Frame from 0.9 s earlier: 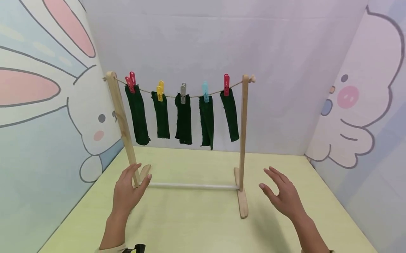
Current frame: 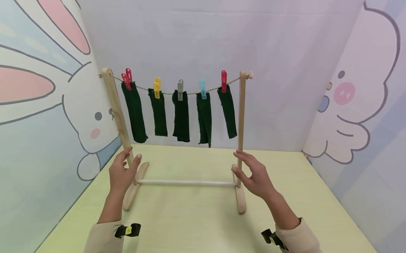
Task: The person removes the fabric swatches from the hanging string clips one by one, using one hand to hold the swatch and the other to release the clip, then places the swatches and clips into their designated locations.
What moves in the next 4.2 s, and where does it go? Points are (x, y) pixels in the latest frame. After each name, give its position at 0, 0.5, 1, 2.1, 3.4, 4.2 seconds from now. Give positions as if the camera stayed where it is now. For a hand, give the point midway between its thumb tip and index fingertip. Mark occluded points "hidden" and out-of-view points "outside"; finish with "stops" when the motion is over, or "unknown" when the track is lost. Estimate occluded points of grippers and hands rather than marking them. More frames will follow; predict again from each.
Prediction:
left hand: (133, 153) (136, 147) (137, 144) (132, 130) (132, 125) (131, 123)
right hand: (235, 163) (221, 156) (209, 147) (174, 118) (127, 68) (117, 72)

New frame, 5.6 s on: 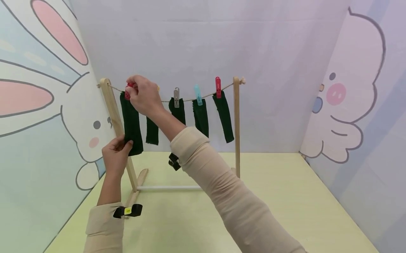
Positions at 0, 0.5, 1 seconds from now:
red clothespin: (129, 90) (128, 89) (130, 82)
right hand: (123, 84) (123, 80) (126, 75)

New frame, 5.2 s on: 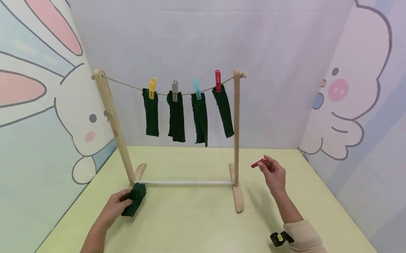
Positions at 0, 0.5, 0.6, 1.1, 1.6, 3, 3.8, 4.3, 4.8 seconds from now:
dark green fabric swatch: (136, 197) (135, 205) (135, 206) (136, 211) (130, 214) (130, 213) (130, 213) (133, 213) (133, 212)
red clothespin: (258, 164) (259, 167) (260, 167) (261, 167) (259, 172) (251, 174) stops
left hand: (130, 199) (126, 210) (125, 211) (129, 217) (123, 223) (119, 222) (117, 220) (122, 223) (122, 216)
right hand: (263, 161) (266, 168) (267, 169) (269, 170) (266, 174) (258, 179) (258, 178) (257, 173) (257, 172)

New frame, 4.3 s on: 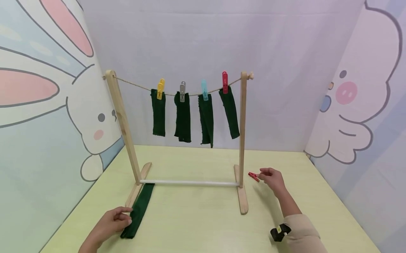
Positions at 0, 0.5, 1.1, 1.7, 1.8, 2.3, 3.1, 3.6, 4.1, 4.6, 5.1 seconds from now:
left hand: (128, 220) (128, 213) (131, 199) (138, 186) (139, 185) (144, 176) (147, 161) (147, 152) (148, 145) (147, 138) (146, 131)
right hand: (262, 174) (263, 174) (260, 172) (252, 171) (250, 172) (244, 168) (228, 152) (214, 139) (202, 130) (189, 123) (180, 115)

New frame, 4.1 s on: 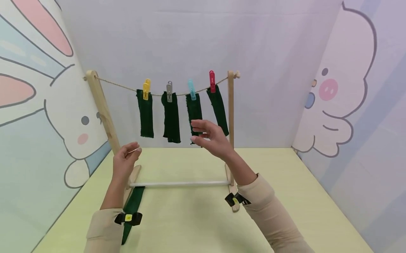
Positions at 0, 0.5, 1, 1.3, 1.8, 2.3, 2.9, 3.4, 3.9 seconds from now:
left hand: (136, 148) (135, 140) (133, 133) (137, 128) (141, 130) (140, 136) stops
right hand: (191, 130) (178, 123) (167, 116) (162, 109) (152, 98) (144, 86) (140, 89) (143, 90) (144, 89)

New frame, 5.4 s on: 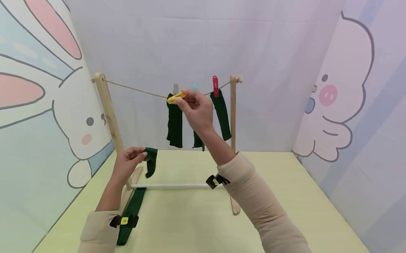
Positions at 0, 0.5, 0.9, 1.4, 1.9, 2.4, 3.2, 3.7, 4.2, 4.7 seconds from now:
dark green fabric swatch: (152, 159) (150, 167) (151, 172) (152, 175) (154, 178) (156, 183) (151, 199) (149, 204) (153, 208) (150, 207)
yellow clothespin: (176, 98) (184, 107) (192, 114) (204, 126) (218, 133) (225, 142) (236, 151) (246, 156) (256, 162) (262, 171)
left hand: (143, 153) (142, 160) (142, 167) (143, 171) (145, 173) (148, 183) (139, 203) (132, 213) (140, 218) (136, 221)
right hand: (178, 94) (187, 105) (197, 113) (208, 125) (224, 132) (231, 142) (242, 150) (254, 154) (264, 160) (268, 170)

